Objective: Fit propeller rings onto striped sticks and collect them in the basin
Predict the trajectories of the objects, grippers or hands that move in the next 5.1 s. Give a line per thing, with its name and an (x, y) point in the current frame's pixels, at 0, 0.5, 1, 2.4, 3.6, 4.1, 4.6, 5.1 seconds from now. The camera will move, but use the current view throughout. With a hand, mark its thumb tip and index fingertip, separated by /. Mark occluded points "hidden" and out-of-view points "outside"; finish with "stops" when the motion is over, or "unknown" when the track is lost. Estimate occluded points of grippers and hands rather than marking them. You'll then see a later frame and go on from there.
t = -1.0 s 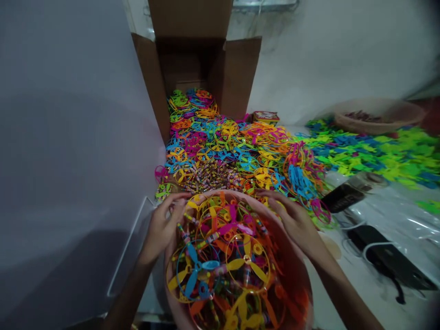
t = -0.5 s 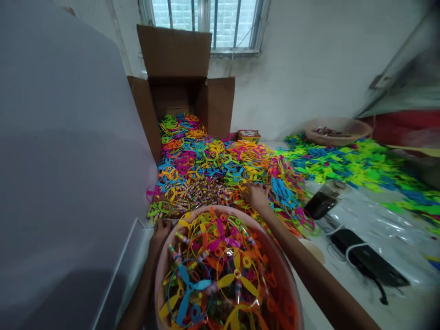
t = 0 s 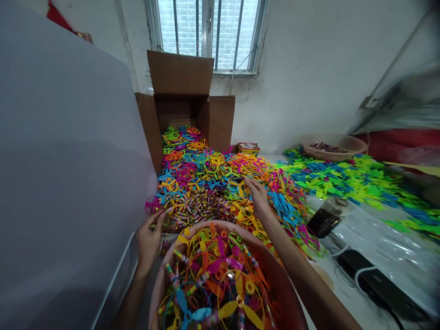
yellow propeller ring: hidden (220, 207) (225, 229) (218, 245) (200, 238) stops
striped stick: (165, 213) (193, 208) (195, 224) (186, 235) (182, 269) stops
yellow propeller ring: hidden hidden hidden hidden (237, 210) (227, 198) (222, 213) (228, 253)
striped stick: hidden hidden hidden hidden hidden (175, 210) (204, 224) (194, 238)
left hand: (164, 214)/(165, 213) (191, 210)/(191, 206) (197, 220)/(198, 223) (194, 232)/(192, 245) (177, 225)/(181, 222) (181, 211)/(180, 209) (206, 225)/(207, 221) (205, 233)/(205, 235)

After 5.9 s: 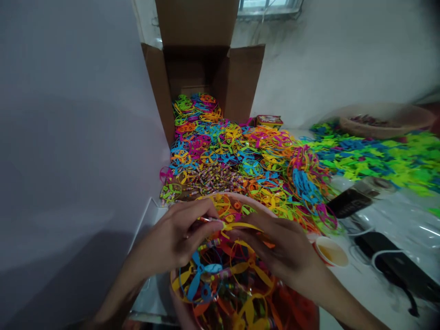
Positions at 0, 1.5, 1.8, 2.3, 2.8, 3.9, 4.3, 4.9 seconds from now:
yellow propeller ring: (244, 227) (250, 234) stops
striped stick: (208, 220) (219, 238) (219, 238) (219, 238) (219, 238) hidden hidden hidden
orange propeller ring: hidden (243, 182) (246, 173) (238, 172) (248, 219) (244, 222) (215, 241) (215, 241)
striped stick: hidden hidden (192, 172) (200, 171) (210, 202) (209, 218) (207, 228) (187, 237)
left hand: (220, 222)/(217, 227) (194, 185)/(194, 185) (194, 170)/(192, 174) (206, 170)/(205, 170) (222, 198)/(219, 203) (222, 220)/(220, 222) (210, 216)/(217, 209) (184, 201)/(186, 195)
right hand: (235, 234)/(224, 230) (239, 183)/(242, 180) (239, 164)/(248, 171) (234, 164)/(237, 163) (234, 210)/(236, 212) (236, 226)/(228, 229) (258, 207)/(254, 197) (263, 183)/(263, 185)

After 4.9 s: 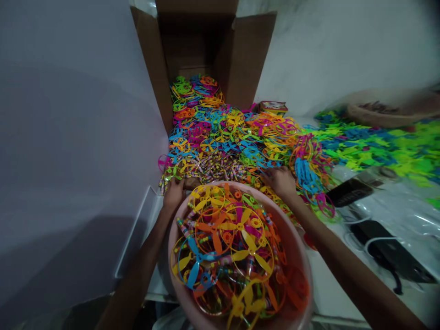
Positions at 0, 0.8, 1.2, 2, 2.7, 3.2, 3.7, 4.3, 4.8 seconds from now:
blue propeller ring: hidden (259, 162) (246, 169) (245, 192) (248, 212) (244, 213) (244, 200) stops
striped stick: hidden hidden hidden (213, 177) (208, 194) (207, 200) (223, 205) stops
yellow propeller ring: hidden hidden hidden hidden hidden hidden hidden (265, 175) (251, 171)
left hand: (184, 189)/(185, 183) (179, 193)/(177, 191) (174, 185)/(175, 188) (222, 173)/(220, 176) (221, 197)/(215, 199) (219, 202)/(214, 204) (195, 166)/(202, 168) (200, 181)/(203, 178) (199, 162)/(196, 162)
right hand: (265, 172)/(264, 174) (260, 162)/(264, 162) (250, 164)/(251, 161) (234, 186)/(235, 185) (234, 206)/(237, 215) (228, 209)/(231, 219) (270, 198)/(256, 189) (265, 166)/(273, 171) (255, 162)/(257, 160)

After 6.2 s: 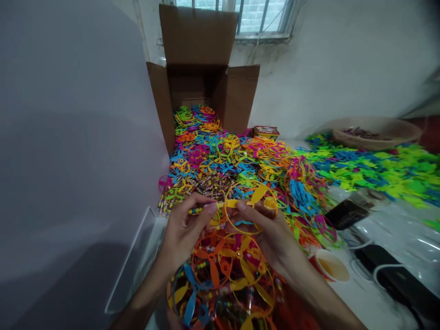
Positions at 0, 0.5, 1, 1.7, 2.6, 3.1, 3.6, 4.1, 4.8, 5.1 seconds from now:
yellow propeller ring: (250, 207) (249, 214) (249, 217) (248, 209) (250, 232) stops
striped stick: (204, 208) (203, 216) (206, 218) (202, 212) (221, 231) stops
orange propeller ring: hidden hidden hidden hidden hidden (255, 177) (240, 193) (242, 211) (249, 213) (251, 217)
striped stick: hidden hidden hidden hidden hidden (188, 181) (214, 210) (211, 205) (215, 222) (214, 226)
left hand: (217, 205)/(216, 209) (217, 213)/(212, 220) (218, 214)/(212, 222) (213, 215)/(219, 210) (196, 200)/(201, 197) (194, 182)/(192, 185) (223, 209)/(224, 210) (220, 203)/(220, 207) (217, 219)/(220, 233) (218, 228)/(221, 233)
right hand: (237, 205)/(239, 208) (231, 216)/(234, 215) (230, 218)/(228, 215) (246, 218)/(239, 197) (260, 190)/(259, 192) (260, 169)/(263, 172) (246, 189)/(248, 188) (233, 213)/(233, 208) (238, 214)/(235, 209) (233, 223)/(233, 218)

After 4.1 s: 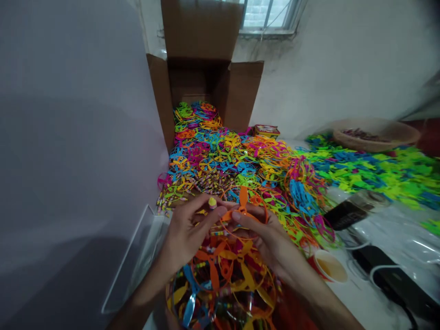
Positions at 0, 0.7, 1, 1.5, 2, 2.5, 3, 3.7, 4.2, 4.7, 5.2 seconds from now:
orange propeller ring: (243, 212) (251, 213) (253, 217) (253, 216) (256, 225) (257, 233) (248, 242) stops
striped stick: (211, 204) (215, 222) (214, 226) (215, 222) (221, 229) (220, 233) (216, 239) stops
yellow propeller ring: hidden hidden hidden hidden hidden hidden hidden (253, 197) (249, 179) (248, 225) (250, 227)
striped stick: hidden hidden hidden hidden hidden hidden hidden hidden (202, 175) (208, 211) (204, 221)
left hand: (221, 204)/(221, 207) (218, 220)/(221, 234) (219, 228)/(222, 234) (220, 227)/(224, 225) (221, 232)/(233, 225) (223, 235)/(233, 230) (199, 204)/(205, 206) (208, 195)/(205, 193) (211, 179)/(207, 181) (215, 210)/(220, 211) (212, 220)/(215, 220)
right hand: (235, 214)/(235, 208) (240, 215)/(237, 209) (235, 225)/(234, 219) (235, 221)/(234, 211) (270, 204)/(255, 210) (255, 223)/(260, 239) (265, 203)/(260, 202) (257, 188)/(261, 196) (253, 182)/(253, 180) (239, 219)/(246, 218) (277, 218)/(241, 223)

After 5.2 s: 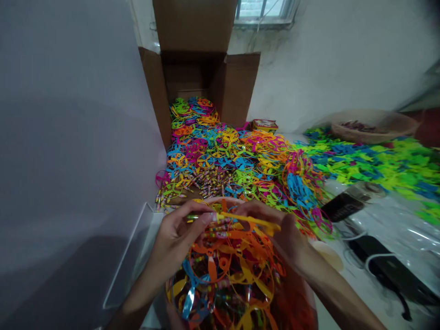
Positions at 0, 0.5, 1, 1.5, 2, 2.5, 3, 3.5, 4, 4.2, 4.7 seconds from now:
yellow propeller ring: (249, 221) (245, 232) (246, 243) (245, 246) (245, 250) (252, 239) (251, 254) stops
striped stick: (203, 216) (199, 218) (201, 227) (199, 232) (205, 238) (212, 230) (217, 243) stops
blue propeller ring: hidden hidden hidden hidden hidden hidden (235, 189) (234, 186) (229, 168) (231, 166) (230, 202)
striped stick: hidden hidden hidden hidden hidden hidden hidden hidden (202, 168) (203, 167) (203, 230)
left hand: (210, 215)/(213, 215) (211, 217)/(209, 215) (213, 222)/(208, 228) (214, 229)/(207, 241) (219, 235)/(213, 244) (222, 226)/(219, 233) (195, 184)/(196, 191) (215, 184)/(211, 186) (208, 164)/(204, 168) (207, 168)/(204, 168) (206, 230)/(208, 224)
right hand: (273, 211)/(239, 217) (238, 235)/(227, 222) (232, 241)/(230, 243) (230, 247)/(227, 249) (232, 252)/(227, 255) (241, 238)/(232, 231) (247, 184)/(242, 183) (229, 193)/(230, 187) (230, 174)/(228, 172) (232, 167)/(233, 171) (233, 194)/(233, 189)

